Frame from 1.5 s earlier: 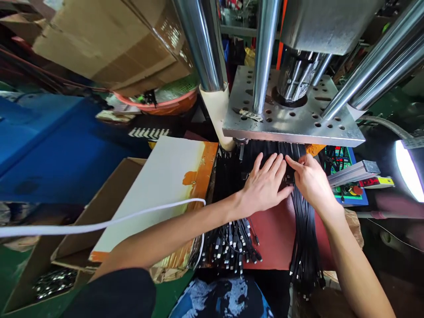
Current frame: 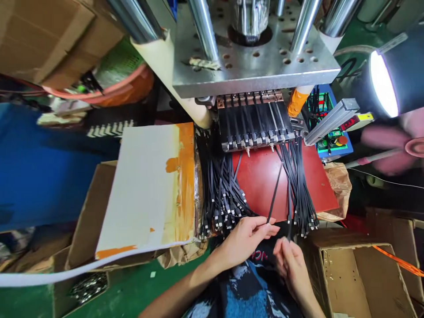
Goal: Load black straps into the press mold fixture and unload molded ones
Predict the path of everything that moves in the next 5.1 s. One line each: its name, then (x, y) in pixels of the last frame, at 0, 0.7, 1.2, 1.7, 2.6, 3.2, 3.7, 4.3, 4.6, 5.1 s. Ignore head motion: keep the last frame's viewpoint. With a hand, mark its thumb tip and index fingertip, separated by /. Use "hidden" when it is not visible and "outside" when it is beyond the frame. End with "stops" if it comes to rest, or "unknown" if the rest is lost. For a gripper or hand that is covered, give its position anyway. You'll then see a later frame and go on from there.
flat black cable strap: (274, 194) (290, 196) (274, 203) (267, 199) (275, 159) (285, 165) (286, 168) hidden hidden hidden
flat black cable strap: (290, 225) (296, 189) (285, 202) (282, 202) (284, 160) (291, 166) (291, 168) hidden hidden hidden
left hand: (277, 223)/(281, 224) (284, 226)/(288, 207) (286, 190)/(291, 195) (291, 185)/(286, 184) (273, 114)/(262, 127) (273, 147)/(278, 136) (277, 142)/(277, 136) (287, 144)/(281, 120) (279, 120)/(276, 104) (270, 100)/(271, 105)
right hand: (282, 240)/(273, 254) (284, 207)/(280, 211) (281, 206)/(278, 206) (283, 198)/(279, 196) (278, 182)/(285, 193) (273, 112)/(277, 121) (276, 112)/(277, 112) (292, 125)/(278, 112) (288, 110)/(274, 99) (290, 111)/(273, 99)

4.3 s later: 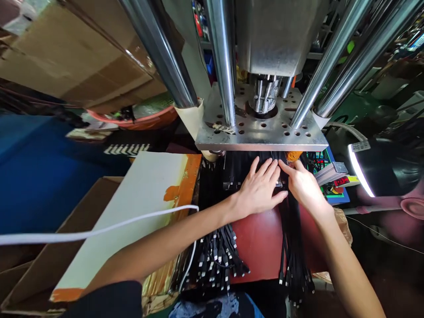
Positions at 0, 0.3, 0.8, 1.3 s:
left hand: (285, 192)/(281, 168) (279, 168)/(277, 153) (273, 149)/(274, 152) (271, 148)/(275, 150)
right hand: (290, 173)/(279, 160) (288, 159)/(276, 147) (289, 160)/(275, 147) (290, 168)/(279, 156)

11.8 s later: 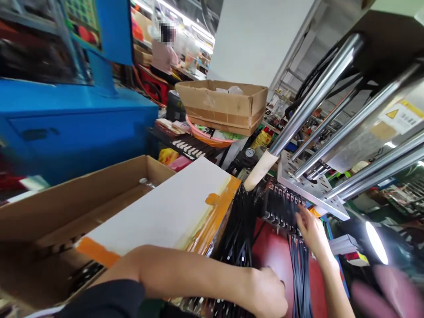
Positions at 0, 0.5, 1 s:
bunch of black cable straps: hidden (289, 271) outside
left hand: outside/(265, 315) (299, 278)/(285, 268) outside
right hand: (297, 217)/(297, 210) (313, 219)/(313, 215) (299, 279)/(294, 289)

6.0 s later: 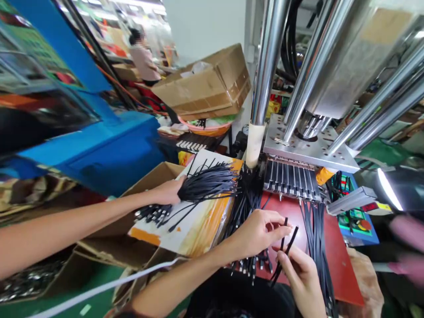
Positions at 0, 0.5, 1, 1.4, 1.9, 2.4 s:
flat black cable strap: hidden (277, 244) (270, 221) (259, 202) hidden hidden
flat black cable strap: (287, 252) (286, 250) (273, 223) (266, 199) hidden hidden
right hand: (278, 252)/(274, 262) (283, 249)/(276, 249) (264, 263)/(267, 277) (279, 172)/(282, 181) (272, 166)/(276, 173) (281, 174)/(278, 171)

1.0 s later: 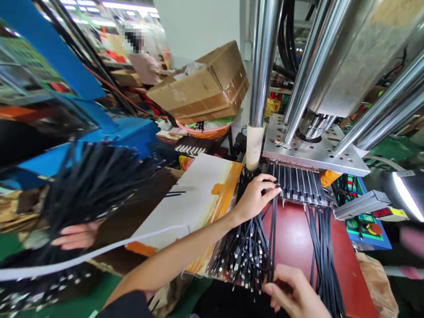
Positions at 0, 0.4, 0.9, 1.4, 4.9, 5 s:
flat black cable strap: (272, 231) (260, 208) hidden hidden hidden hidden
flat black cable strap: (276, 234) (268, 206) hidden hidden hidden hidden
left hand: (280, 189)/(279, 195) (269, 164)/(273, 159) (268, 195)/(273, 190) (275, 207)/(278, 189) (292, 305)/(278, 312) (288, 310)/(277, 316)
right hand: (268, 279)/(271, 294) (280, 177)/(285, 185) (273, 169)/(277, 177) (283, 177)/(280, 174) (296, 278)/(288, 281) (292, 262)/(292, 284)

